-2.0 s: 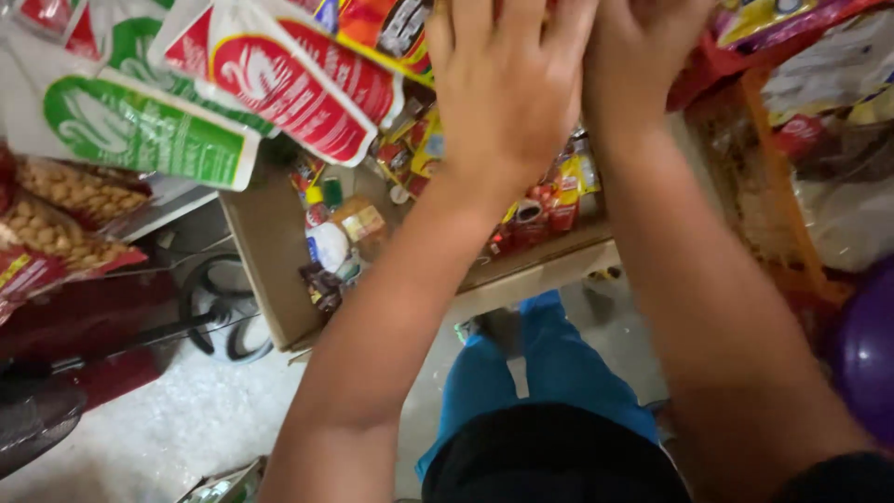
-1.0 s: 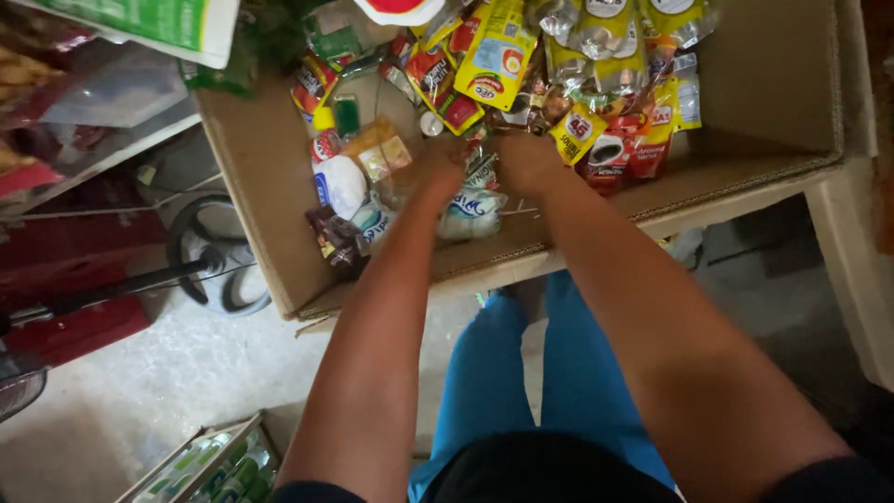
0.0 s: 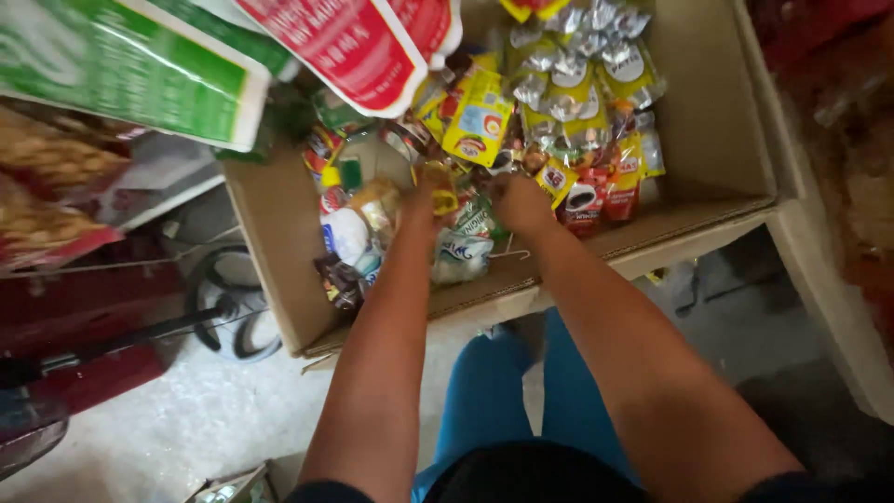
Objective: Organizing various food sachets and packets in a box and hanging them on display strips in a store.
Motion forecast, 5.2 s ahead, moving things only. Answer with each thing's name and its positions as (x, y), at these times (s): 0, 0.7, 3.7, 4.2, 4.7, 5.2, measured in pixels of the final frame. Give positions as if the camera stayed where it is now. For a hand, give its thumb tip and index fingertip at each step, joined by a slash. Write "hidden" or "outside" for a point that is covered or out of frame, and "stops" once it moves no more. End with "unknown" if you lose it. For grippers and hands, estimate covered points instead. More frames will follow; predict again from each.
red and yellow Datu Puti pouch: (441, 198) (553, 186) outside hidden hidden hidden
yellow UFC ketchup pouch: (478, 120) (478, 120) (478, 120) (478, 120) (478, 120) (517, 105)
left hand: (435, 179)/(440, 179) (570, 268)/(534, 217) outside (507, 181)/(499, 167) (459, 173)/(458, 168) (516, 120)/(521, 111)
right hand: (492, 196)/(489, 189) (596, 121)/(563, 127) unknown

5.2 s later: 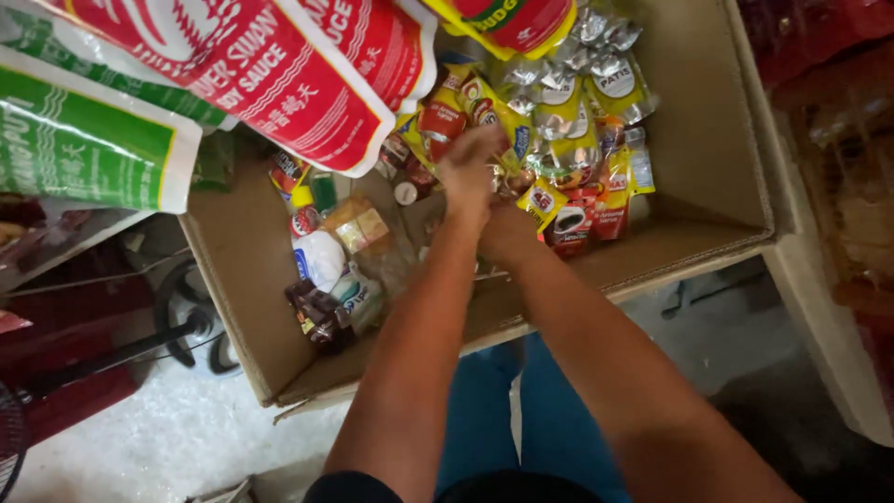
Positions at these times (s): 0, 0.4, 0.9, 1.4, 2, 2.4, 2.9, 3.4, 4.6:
red and yellow Datu Puti pouch: (286, 172) (286, 172) (286, 172) (286, 172) (286, 172) (297, 185) (310, 200) (402, 320) hidden
yellow UFC ketchup pouch: (496, 126) (475, 136) stops
left hand: (494, 142)/(500, 131) (449, 171)/(439, 167) (474, 159)/(467, 152) (436, 152)/(423, 137) (381, 188)/(374, 183) (343, 194)/(270, 155) (351, 219)/(333, 205) (420, 306)/(419, 269) unknown
right hand: (474, 232)/(473, 214) (479, 249)/(468, 208) (484, 230)/(479, 216) (481, 230)/(479, 193) (470, 225)/(458, 199) (406, 232)/(383, 205) (408, 240)/(392, 211) (438, 228)/(441, 227) unknown

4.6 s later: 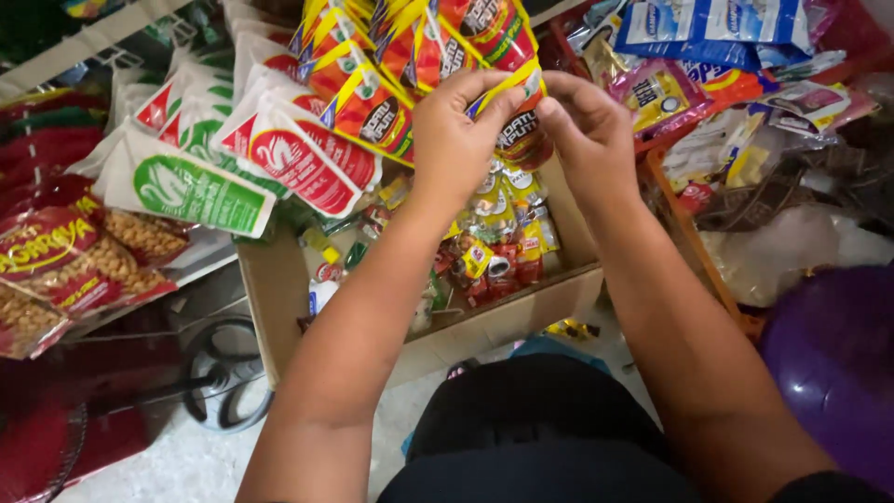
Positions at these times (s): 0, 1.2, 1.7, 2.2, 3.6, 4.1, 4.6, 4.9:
red and yellow Datu Puti pouch: (514, 123) (510, 16) (509, 60) (490, 45) hidden hidden (442, 25) (442, 25)
green Del Monte tomato sauce pouch: hidden hidden hidden hidden (443, 281) (432, 266) (404, 249) (392, 240)
left hand: (519, 93)/(511, 79) outside outside (478, 62)/(479, 32) (434, 280)/(429, 275) (409, 275)/(411, 264) (350, 252)/(356, 240) (340, 238)/(349, 234)
right hand: (543, 105)/(535, 82) outside outside unknown

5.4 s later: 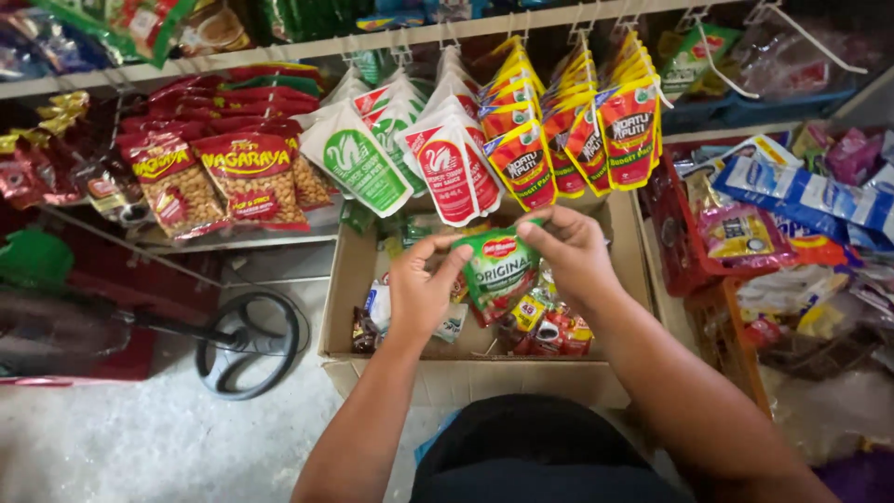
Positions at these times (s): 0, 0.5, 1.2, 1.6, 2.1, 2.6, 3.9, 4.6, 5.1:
green Del Monte tomato sauce pouch: (497, 271) (435, 239) (273, 88) (245, 6) outside (262, 3) (177, 1) stops
left hand: (469, 253)/(467, 243) (369, 209)/(368, 210) (37, 5)/(55, 3) outside outside outside (285, 88)/(282, 77) (500, 325)/(501, 323) (486, 322)/(483, 322)
right hand: (518, 236)/(516, 230) (459, 194)/(458, 191) (79, 3)/(99, 1) outside outside outside (315, 69)/(305, 54) (512, 324)/(510, 320) (502, 335)/(504, 334)

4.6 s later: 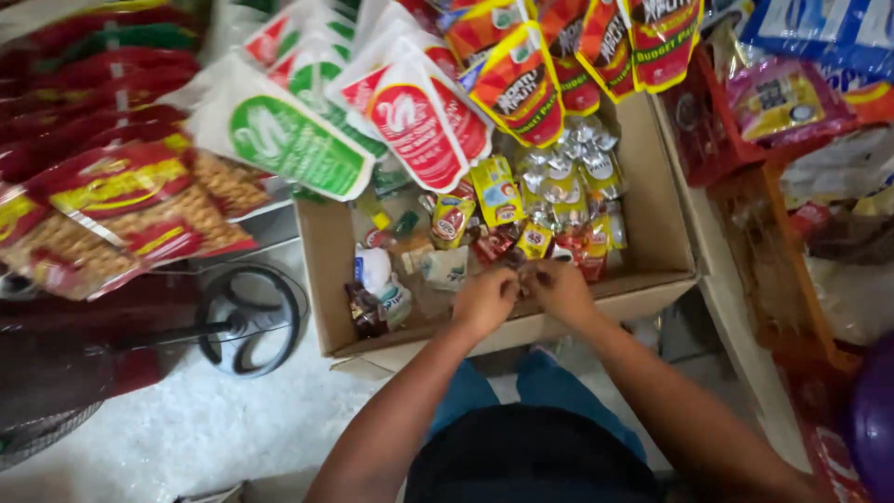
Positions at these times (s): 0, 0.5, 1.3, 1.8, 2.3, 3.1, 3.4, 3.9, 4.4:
yellow UFC ketchup pouch: (497, 191) (497, 191) (499, 219) (517, 258) (525, 235) (672, 232) (817, 161) (884, 43) outside
left hand: (515, 283)/(515, 279) (491, 262)/(488, 261) (497, 246)/(492, 245) (499, 252)/(502, 246) (477, 209)/(469, 207) (718, 184)/(720, 162) (872, 91)/(863, 81) outside outside
right hand: (527, 277)/(523, 271) (515, 279)/(516, 276) (521, 267)/(517, 257) (515, 264)/(517, 258) (545, 204)/(550, 219) (736, 175)/(715, 167) (842, 126)/(832, 110) (884, 11)/outside outside

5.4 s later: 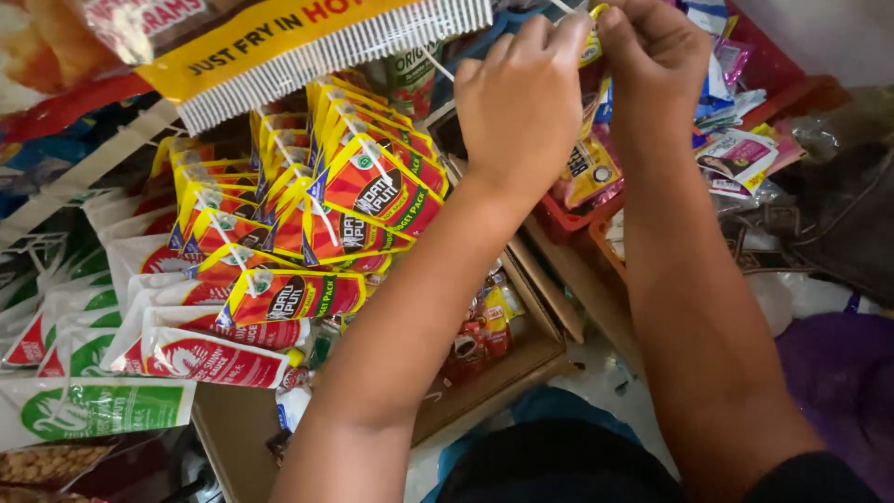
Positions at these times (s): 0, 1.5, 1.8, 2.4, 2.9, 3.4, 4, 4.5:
yellow UFC ketchup pouch: (592, 63) hidden hidden hidden (441, 31) hidden hidden hidden
left hand: (564, 53)/(577, 16) (519, 5)/(513, 19) (514, 7)/(510, 12) outside (551, 93)/(561, 39) (447, 352)/(447, 333) (393, 356)/(392, 346) (375, 338)/(362, 339)
right hand: (611, 14)/(602, 17) (621, 13)/outside (550, 12)/(538, 1) (490, 3)/outside (567, 81)/(545, 73) (456, 315)/(444, 317) (389, 361)/(386, 347) (391, 370)/(388, 364)

